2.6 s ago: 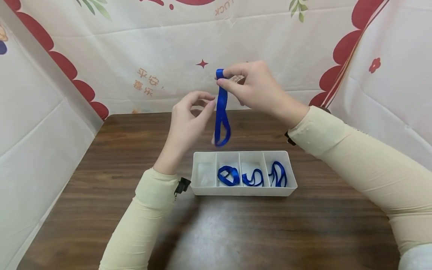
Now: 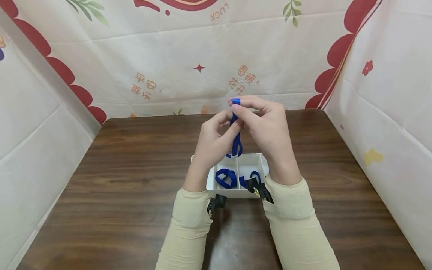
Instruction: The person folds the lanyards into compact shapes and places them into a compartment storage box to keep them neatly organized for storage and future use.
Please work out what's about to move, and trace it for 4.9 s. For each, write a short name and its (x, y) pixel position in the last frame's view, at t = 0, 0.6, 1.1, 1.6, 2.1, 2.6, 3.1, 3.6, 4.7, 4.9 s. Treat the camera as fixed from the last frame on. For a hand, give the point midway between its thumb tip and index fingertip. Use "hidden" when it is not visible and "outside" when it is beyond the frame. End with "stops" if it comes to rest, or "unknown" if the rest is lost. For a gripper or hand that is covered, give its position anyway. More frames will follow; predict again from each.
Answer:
blue lanyard with white clip: (236, 132) (233, 132) (233, 135) (232, 133) (218, 124) (220, 128) (224, 129) (236, 142) (222, 125) (221, 124)
left hand: (249, 120) (244, 122) (244, 125) (242, 123) (228, 113) (228, 111) (236, 117) (246, 132) (234, 119) (229, 115)
right hand: (239, 103) (241, 102) (241, 103) (241, 104) (233, 134) (232, 142) (242, 127) (242, 116) (243, 145) (243, 137)

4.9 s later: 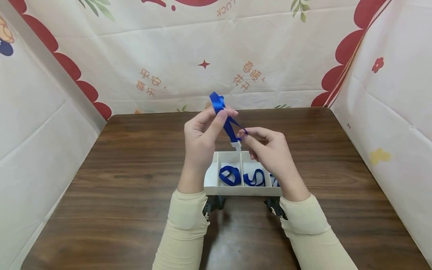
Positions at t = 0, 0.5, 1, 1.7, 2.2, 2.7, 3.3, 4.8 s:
blue lanyard with white clip: (227, 121) (215, 122) (215, 119) (214, 111) (198, 124) (204, 125) (200, 124) (242, 152)
left hand: (235, 112) (213, 106) (212, 105) (216, 101) (186, 98) (193, 103) (194, 106) (250, 145)
right hand: (248, 135) (249, 149) (251, 138) (231, 138) (240, 151) (246, 156) (245, 152) (252, 132)

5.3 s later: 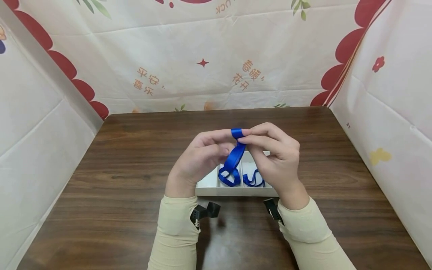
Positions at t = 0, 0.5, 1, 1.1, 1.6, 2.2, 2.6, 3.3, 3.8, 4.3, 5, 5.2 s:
blue lanyard with white clip: (236, 151) (236, 149) (234, 149) (237, 145) (252, 131) (230, 128) (225, 124) (216, 124) (216, 130) stops
left hand: (245, 142) (243, 135) (240, 133) (240, 132) (253, 151) (235, 125) (227, 117) (226, 114) (222, 113) (227, 116) stops
right hand: (249, 137) (245, 139) (243, 141) (248, 136) (266, 119) (243, 134) (239, 135) (228, 149) (230, 149) (232, 147) stops

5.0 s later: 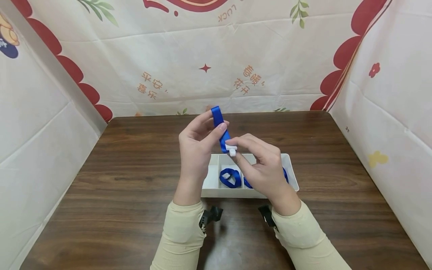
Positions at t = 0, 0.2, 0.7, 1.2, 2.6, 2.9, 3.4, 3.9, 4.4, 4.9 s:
blue lanyard with white clip: (221, 130) (221, 132) (221, 132) (221, 132) (220, 131) (220, 134) (222, 135) (232, 139) (240, 139) (237, 137)
left hand: (228, 118) (227, 118) (228, 119) (228, 120) (227, 119) (228, 119) (232, 122) (239, 134) (244, 141) (245, 139)
right hand: (235, 146) (235, 148) (232, 151) (233, 151) (235, 149) (233, 154) (234, 155) (241, 150) (248, 135) (244, 139)

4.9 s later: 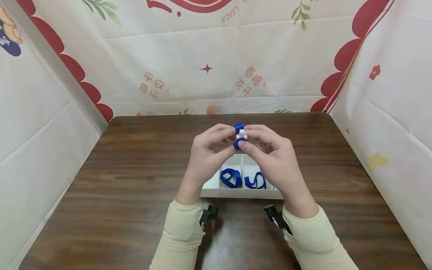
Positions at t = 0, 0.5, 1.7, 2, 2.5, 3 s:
blue lanyard with white clip: (240, 137) (242, 135) (230, 141) (219, 145) (208, 164) hidden
left hand: (247, 139) (246, 139) (234, 143) (220, 153) (210, 169) unknown
right hand: (246, 139) (251, 137) (238, 147) (229, 153) (219, 170) unknown

